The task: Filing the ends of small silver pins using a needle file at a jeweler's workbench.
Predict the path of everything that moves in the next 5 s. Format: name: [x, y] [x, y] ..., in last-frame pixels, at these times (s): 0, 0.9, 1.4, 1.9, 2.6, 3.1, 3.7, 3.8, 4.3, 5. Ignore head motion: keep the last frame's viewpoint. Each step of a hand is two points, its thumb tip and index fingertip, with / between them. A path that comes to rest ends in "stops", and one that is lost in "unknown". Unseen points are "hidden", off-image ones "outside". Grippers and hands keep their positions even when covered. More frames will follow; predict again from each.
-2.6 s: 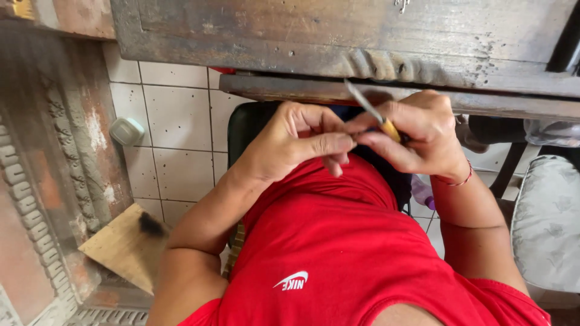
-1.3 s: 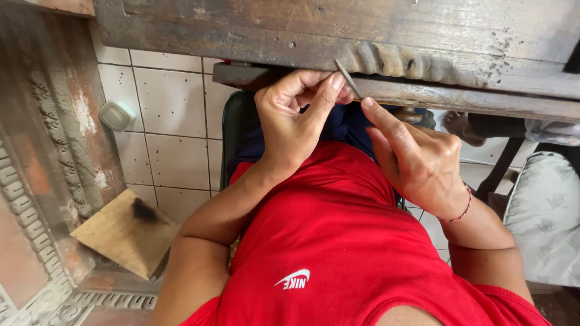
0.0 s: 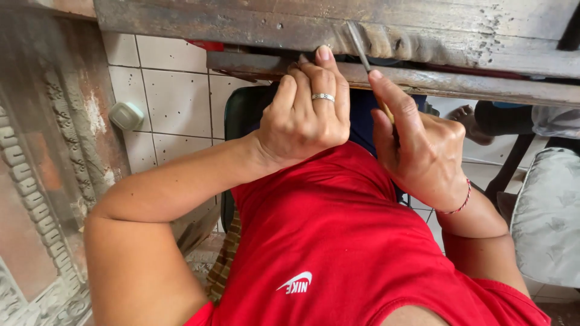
needle file with wooden handle: [376, 86] [447, 42] outside outside outside outside outside outside [550, 6] [462, 94]
small silver pin: [327, 46] [347, 6] outside outside hidden hidden hidden hidden hidden hidden
small silver pin: hidden hidden hidden hidden hidden outside outside outside [472, 23] [412, 81]
left hand: [321, 54]/[322, 49] [336, 13]/[341, 16] outside outside outside outside outside outside [462, 48]/[462, 45] [416, 80]/[417, 79]
right hand: [382, 108]/[378, 77] [437, 72]/[467, 25] outside outside outside outside outside outside [495, 29]/[498, 5] [446, 109]/[453, 83]

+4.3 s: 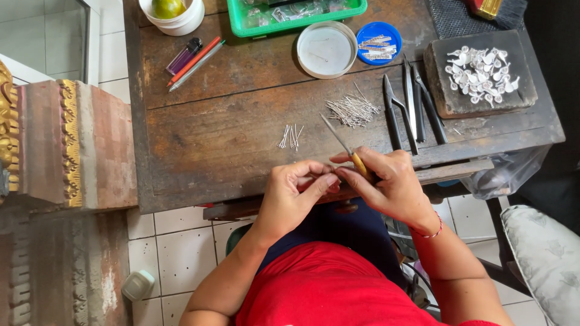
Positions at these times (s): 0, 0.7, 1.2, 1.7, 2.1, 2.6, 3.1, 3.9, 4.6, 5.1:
needle file with wooden handle: [354, 157] [343, 202] [352, 210] [346, 176] [337, 200] [327, 206] [310, 207] [301, 214] [293, 212] [307, 218]
small silver pin: [332, 168] [332, 199] [336, 234] [318, 187] [310, 192] [303, 199] [265, 199] [267, 200] [266, 201] [288, 235]
left hand: [337, 179]/[339, 177] [333, 198]/[336, 197] [339, 241]/[335, 236] [318, 195]/[319, 190] [308, 198]/[307, 199] [301, 202]/[299, 203] [264, 204]/[269, 203] [264, 202]/[269, 206] [263, 204]/[269, 206] [285, 239]/[288, 242]
right hand: [338, 170]/[333, 161] [339, 211]/[335, 198] [333, 235]/[336, 232] [334, 201]/[331, 170] [345, 214]/[332, 190] [335, 220]/[318, 199] [316, 218]/[306, 199] [309, 227]/[296, 213] [303, 221]/[289, 211] [290, 233]/[290, 230]

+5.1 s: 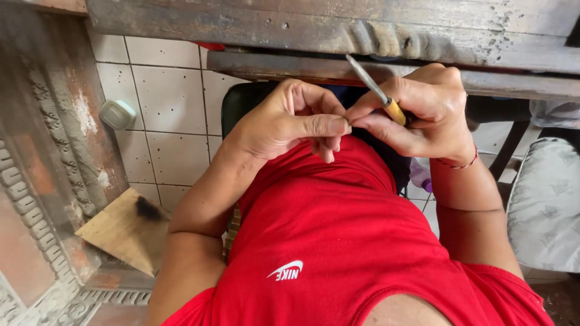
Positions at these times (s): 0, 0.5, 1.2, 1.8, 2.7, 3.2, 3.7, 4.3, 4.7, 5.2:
needle file with wooden handle: [389, 104] [385, 60] [366, 93] [374, 83] [364, 78] [349, 59] [346, 62] [369, 93] [348, 70] [375, 67]
small silver pin: [349, 122] [348, 91] [334, 63] [331, 52] [331, 50] [331, 52] [331, 53] [325, 48] [325, 48] [344, 32]
left hand: [344, 127]/[343, 130] [347, 96]/[344, 97] [330, 75]/[330, 74] [329, 65]/[327, 64] [330, 62]/[328, 61] [328, 63]/[326, 65] [326, 65]/[325, 67] [322, 50]/[321, 53] [322, 58]/[323, 50] [342, 40]/[342, 47]
right hand: [353, 121]/[352, 114] [355, 83]/[360, 93] [370, 113]/[363, 87] [373, 100]/[374, 69] [367, 93]/[363, 71] [354, 84]/[351, 56] [353, 85]/[346, 58] [366, 106]/[366, 79] [346, 87]/[346, 62] [377, 88]/[373, 51]

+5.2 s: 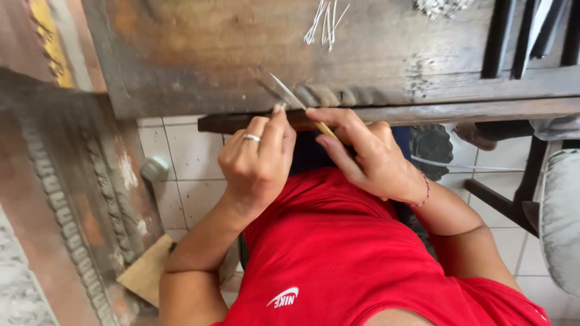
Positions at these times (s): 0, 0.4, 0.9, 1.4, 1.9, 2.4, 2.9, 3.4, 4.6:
needle file with wooden handle: [318, 124] [509, 25] outside outside [495, 11] [512, 14] [528, 6] [502, 16] [461, 26]
small silver pin: [282, 105] [326, 5] hidden hidden hidden hidden hidden hidden hidden
small silver pin: hidden hidden hidden hidden [463, 25] [464, 34] [466, 45] [451, 45] [434, 43]
small bunch of silver pins: [325, 24] [325, 24] [322, 19] [322, 11] [320, 29] stops
left hand: [281, 111]/[283, 115] [316, 9]/[323, 4] [331, 14]/[328, 5] [329, 9]/[318, 0] [348, 19]/[337, 6] [452, 49]/[427, 25] [453, 62]/[469, 45] [447, 46]/[443, 46] [421, 54]/[416, 47]
right hand: [325, 139]/[313, 113] [482, 38]/[488, 26] outside/[524, 19] [494, 17]/[503, 16] [489, 43]/[503, 47] [491, 43]/[505, 43] [474, 49]/[475, 57] [440, 46]/[454, 70] [439, 48]/[468, 74]

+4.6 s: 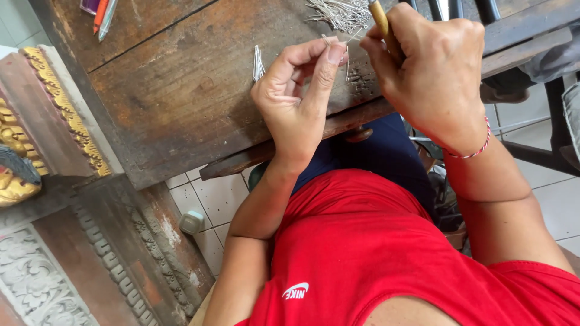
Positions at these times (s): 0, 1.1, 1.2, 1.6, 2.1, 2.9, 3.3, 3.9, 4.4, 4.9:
needle file with wooden handle: [378, 13] [387, 95] [376, 98] [373, 105] [357, 119] [321, 167] [317, 152] [316, 141] [318, 165] [316, 164]
small silver pin: [353, 37] [340, 89] [343, 102] [343, 99] [326, 120] [283, 166] [286, 164] [298, 165] [280, 157] [282, 160]
left hand: [336, 52]/[332, 48] [341, 106]/[342, 101] [342, 116]/[340, 109] [339, 112]/[339, 105] [323, 130]/[322, 127] [281, 172]/[281, 172] [283, 173]/[286, 170] [295, 172]/[295, 173] [278, 164]/[279, 164] [281, 166]/[282, 167]
right hand: [369, 37]/[402, 49] [348, 138]/[356, 65] [347, 144]/[342, 81] [334, 131]/[353, 82] [366, 141]/[348, 108] [328, 180]/[309, 159] [312, 171]/[303, 139] [302, 162]/[309, 160] [326, 177]/[310, 157] [326, 177]/[307, 158]

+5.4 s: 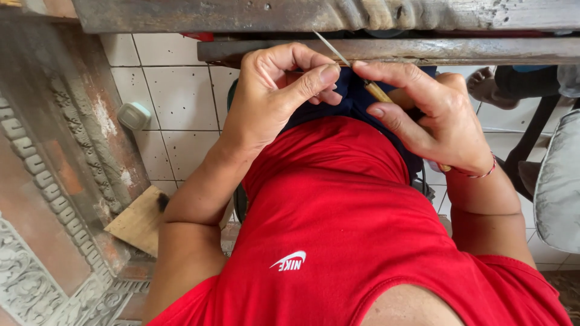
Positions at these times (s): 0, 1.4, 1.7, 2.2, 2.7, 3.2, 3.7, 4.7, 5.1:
needle file with wooden handle: [369, 85] [364, 46] [372, 30] [374, 28] [358, 89] [362, 74] [361, 61] [364, 58] [347, 54]
small silver pin: [338, 63] [340, 79] [334, 64] [324, 56] [319, 69] [307, 28] [309, 26] [315, 26] [314, 25]
left hand: [334, 73]/[334, 74] [338, 89]/[334, 87] [333, 75]/[327, 73] [321, 70]/[321, 64] [316, 78]/[313, 78] [302, 41]/[309, 37] [307, 38]/[309, 39] [312, 39]/[316, 40] [313, 36]/[314, 40]
right hand: [371, 104]/[361, 71] [348, 73]/[354, 79] [344, 56]/[339, 59] [350, 57]/[348, 46] [365, 112]/[350, 77] [363, 94]/[358, 56] [363, 84]/[362, 45] [370, 71]/[358, 53] [365, 69]/[344, 49]

